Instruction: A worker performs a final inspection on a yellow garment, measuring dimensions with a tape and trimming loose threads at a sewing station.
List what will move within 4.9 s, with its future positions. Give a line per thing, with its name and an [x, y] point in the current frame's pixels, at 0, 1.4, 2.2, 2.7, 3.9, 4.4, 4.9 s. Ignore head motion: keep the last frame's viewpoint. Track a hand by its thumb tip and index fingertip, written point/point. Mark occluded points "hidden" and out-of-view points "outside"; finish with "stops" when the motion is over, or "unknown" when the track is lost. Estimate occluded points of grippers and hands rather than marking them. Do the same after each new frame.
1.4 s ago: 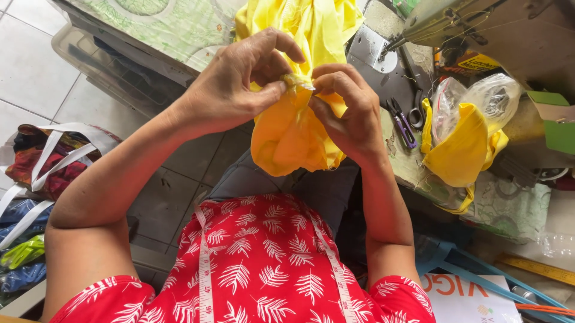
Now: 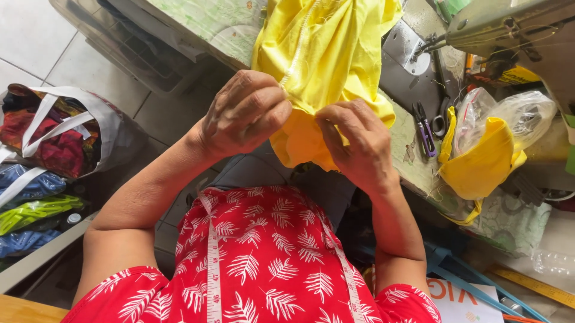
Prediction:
left hand: [289, 103]/[291, 106] [299, 88]/[300, 93] [290, 85]/[291, 87] [264, 76]/[267, 76] [281, 53]/[280, 53] [295, 38]/[301, 31] [297, 54]/[297, 43]
right hand: [323, 113]/[317, 114] [389, 85]/[380, 85] [326, 20]/[330, 20] outside outside outside [314, 82]/[319, 79]

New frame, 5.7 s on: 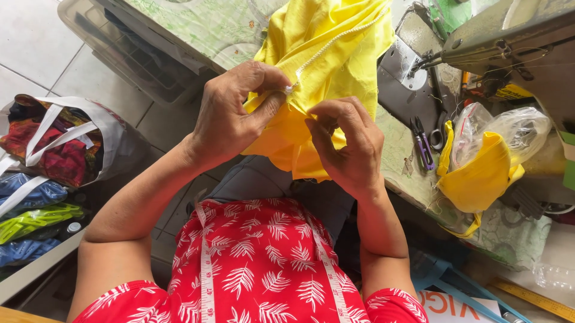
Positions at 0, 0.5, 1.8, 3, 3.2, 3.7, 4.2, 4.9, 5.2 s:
yellow garment: [322, 81] [323, 84] [320, 89] [320, 95] [317, 96] [314, 95] [315, 95] stops
purple and black thread snips: [420, 144] [420, 144] [420, 144] [390, 139] [363, 133] [363, 120] [365, 122] [370, 130] [364, 129]
left hand: [285, 92]/[286, 87] [288, 102]/[288, 100] [318, 138]/[322, 137] [321, 150]/[317, 146] [323, 158]/[315, 149] [319, 151]/[316, 142] [329, 149]/[324, 141] [330, 144]/[331, 138] [328, 147]/[330, 138]
right hand: [312, 118]/[314, 116] [310, 129]/[315, 125] [354, 114]/[358, 102] [369, 148]/[381, 136] [338, 141]/[351, 131] [340, 127]/[353, 122] [339, 130]/[352, 125] [340, 139]/[350, 128] [337, 141]/[342, 134]

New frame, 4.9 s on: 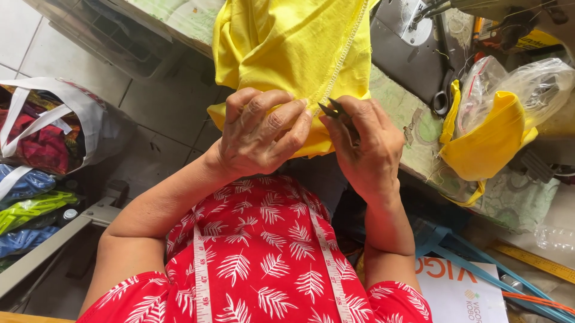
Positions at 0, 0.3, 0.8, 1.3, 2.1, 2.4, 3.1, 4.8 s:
yellow garment: [293, 63] [293, 63] [293, 63] [293, 63] [293, 63] [293, 63] [292, 63] [333, 50]
purple and black thread snips: [341, 118] [332, 118] [331, 115] [331, 116] [333, 119] [336, 119] [331, 116] [473, 98]
right hand: [323, 114]/[334, 101] [319, 118]/[325, 108] [319, 114]/[325, 106] [319, 114]/[324, 107] [313, 114]/[320, 108] [320, 112]/[325, 105] [318, 112]/[321, 105] [443, 63]/[442, 65]

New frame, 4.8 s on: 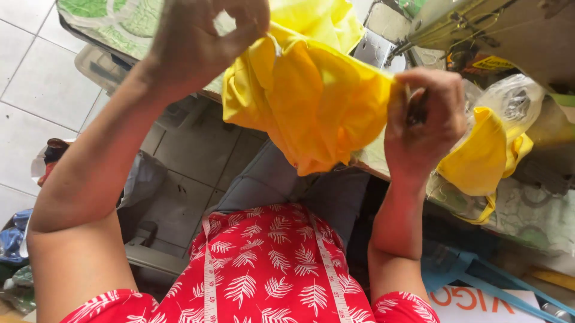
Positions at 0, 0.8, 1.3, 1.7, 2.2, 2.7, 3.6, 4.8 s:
yellow garment: [307, 85] [293, 76] [292, 79] [282, 74] [282, 70] [286, 68] [290, 71] [295, 84]
purple and black thread snips: [416, 108] [316, 166] [312, 171] [304, 119] [323, 112] [331, 98] [360, 105] [336, 110]
right hand: [396, 86]/[390, 87] [318, 164]/[301, 153] [314, 172]/[297, 157] [282, 112]/[282, 102] [294, 100]/[294, 86] [302, 90]/[300, 90] [335, 99]/[338, 94] [332, 113]/[335, 106]

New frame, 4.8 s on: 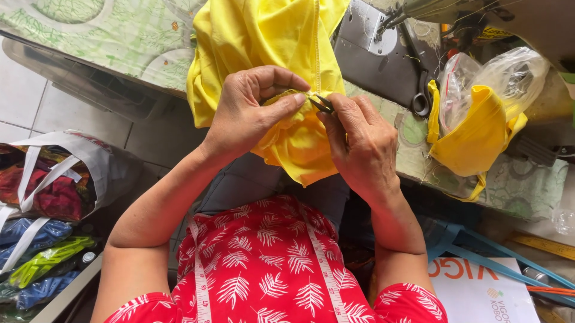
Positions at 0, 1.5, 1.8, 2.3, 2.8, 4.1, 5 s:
purple and black thread snips: [325, 106] [344, 94] [351, 102] [335, 92] [300, 116] stops
left hand: [302, 98]/[309, 84] [298, 106]/[303, 101] [287, 104]/[281, 98] [266, 110]/[261, 99] [265, 111]/[262, 102] [273, 112]/[259, 98] [276, 116]/[267, 105]
right hand: [321, 110]/[324, 102] [319, 93]/[328, 93] [316, 101]/[330, 90] [302, 94]/[315, 79] [286, 120]/[293, 109] [286, 118]/[289, 105] [289, 120]/[293, 104]

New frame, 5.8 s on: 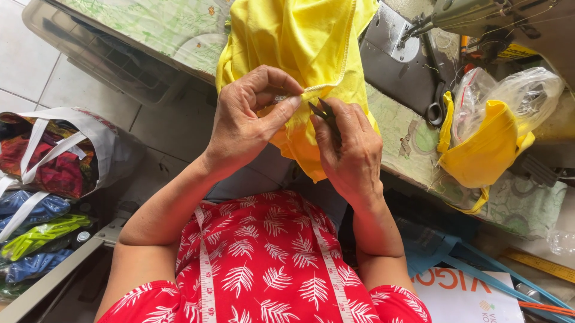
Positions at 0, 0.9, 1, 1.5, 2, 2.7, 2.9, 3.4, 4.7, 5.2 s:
yellow garment: [301, 72] [301, 72] [301, 72] [301, 72] [297, 68] [296, 56] [303, 62] [306, 69] [320, 88] [336, 111]
purple and black thread snips: [328, 118] [328, 120] [328, 121] [328, 120] [343, 126] [356, 124] [353, 129] [355, 128] [446, 145] hidden
left hand: [300, 99]/[299, 94] [302, 102]/[302, 97] [302, 103]/[302, 97] [303, 103]/[304, 100] [307, 107]/[306, 99] [308, 108]/[307, 91] [311, 108]/[312, 94] [322, 118]/[324, 92] [355, 95]/[357, 91] [393, 86]/[389, 82]
right hand: [317, 118]/[322, 106] [317, 120]/[323, 108] [317, 120]/[323, 108] [317, 119]/[322, 109] [312, 116]/[327, 111] [339, 109]/[336, 107] [326, 117]/[331, 108] [336, 111]/[339, 117] [332, 127]/[363, 109] [404, 129]/[414, 120]

